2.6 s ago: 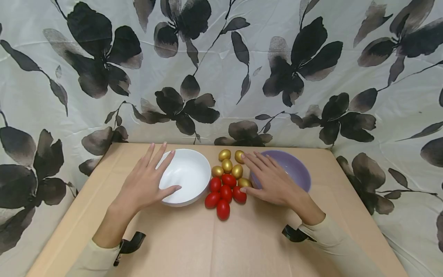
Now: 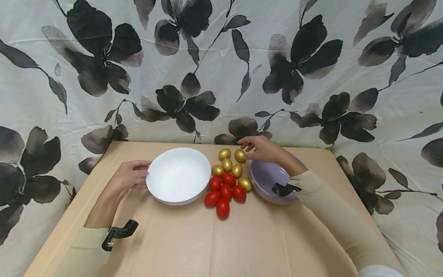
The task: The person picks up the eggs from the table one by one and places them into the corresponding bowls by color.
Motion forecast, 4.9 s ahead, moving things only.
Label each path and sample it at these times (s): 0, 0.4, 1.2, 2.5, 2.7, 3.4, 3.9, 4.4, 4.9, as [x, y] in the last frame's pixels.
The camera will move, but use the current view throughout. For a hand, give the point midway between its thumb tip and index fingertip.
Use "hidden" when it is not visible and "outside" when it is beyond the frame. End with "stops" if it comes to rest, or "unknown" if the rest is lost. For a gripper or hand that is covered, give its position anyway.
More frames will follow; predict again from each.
red egg: [228, 179] [228, 179] [228, 179] [227, 178] [227, 178] [229, 175] [231, 172] [232, 167] [229, 163]
right hand: [240, 150] [237, 159] [229, 174] [225, 179] [225, 179] [227, 177] [228, 174] [228, 170] [224, 165]

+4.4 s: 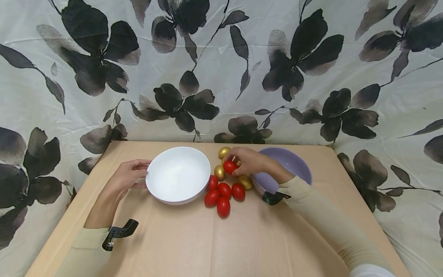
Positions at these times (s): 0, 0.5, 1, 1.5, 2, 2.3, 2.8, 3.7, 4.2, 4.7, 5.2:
red egg: [230, 166] [227, 162] [220, 160] [210, 160] [202, 166] [194, 171] [184, 180] [179, 180] stops
right hand: [227, 169] [223, 164] [215, 162] [205, 162] [195, 168] [189, 174] [183, 183] [185, 181] [196, 177] [210, 182] [215, 195]

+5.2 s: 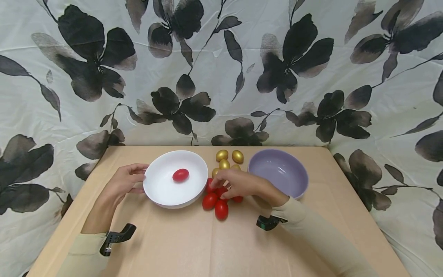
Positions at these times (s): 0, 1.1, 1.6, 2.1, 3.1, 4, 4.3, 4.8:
red egg: [221, 210] [222, 211] [225, 212] [229, 211] [229, 215] [227, 201] [223, 196] [217, 189]
right hand: [214, 195] [218, 209] [221, 210] [225, 216] [227, 220] [223, 205] [220, 199] [214, 193]

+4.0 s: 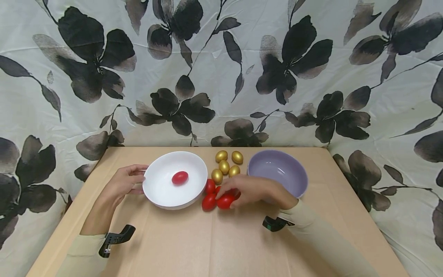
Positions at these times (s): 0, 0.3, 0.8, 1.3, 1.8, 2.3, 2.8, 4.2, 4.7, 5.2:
red egg: [226, 202] [222, 197] [216, 190] [209, 185] [198, 180] [193, 180] [191, 183] [185, 187] stops
right hand: [222, 206] [219, 200] [213, 193] [206, 188] [195, 183] [190, 182] [188, 185] [189, 185] [197, 181] [209, 186]

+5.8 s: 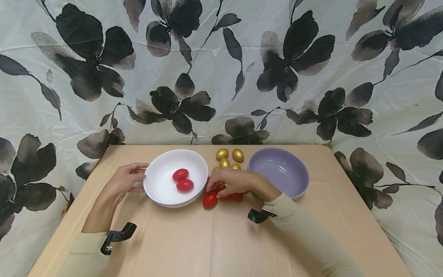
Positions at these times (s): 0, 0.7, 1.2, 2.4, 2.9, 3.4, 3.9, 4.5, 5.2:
red egg: [210, 200] [211, 201] [213, 204] [212, 208] [212, 202] [215, 195] [213, 189] [209, 185] [197, 184]
right hand: [211, 196] [209, 199] [210, 203] [209, 210] [210, 205] [212, 198] [211, 192] [207, 188] [194, 188]

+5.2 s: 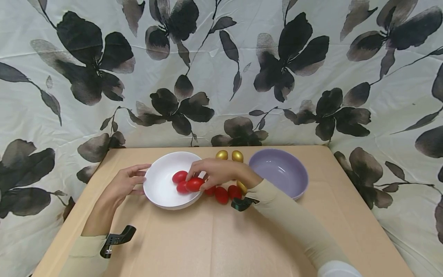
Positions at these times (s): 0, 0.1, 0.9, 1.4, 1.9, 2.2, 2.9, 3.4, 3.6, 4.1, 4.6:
right hand: [192, 188] [191, 188] [187, 190] [188, 184] [189, 186] [190, 186] [204, 181] [212, 186] [214, 188] [218, 189] [218, 191]

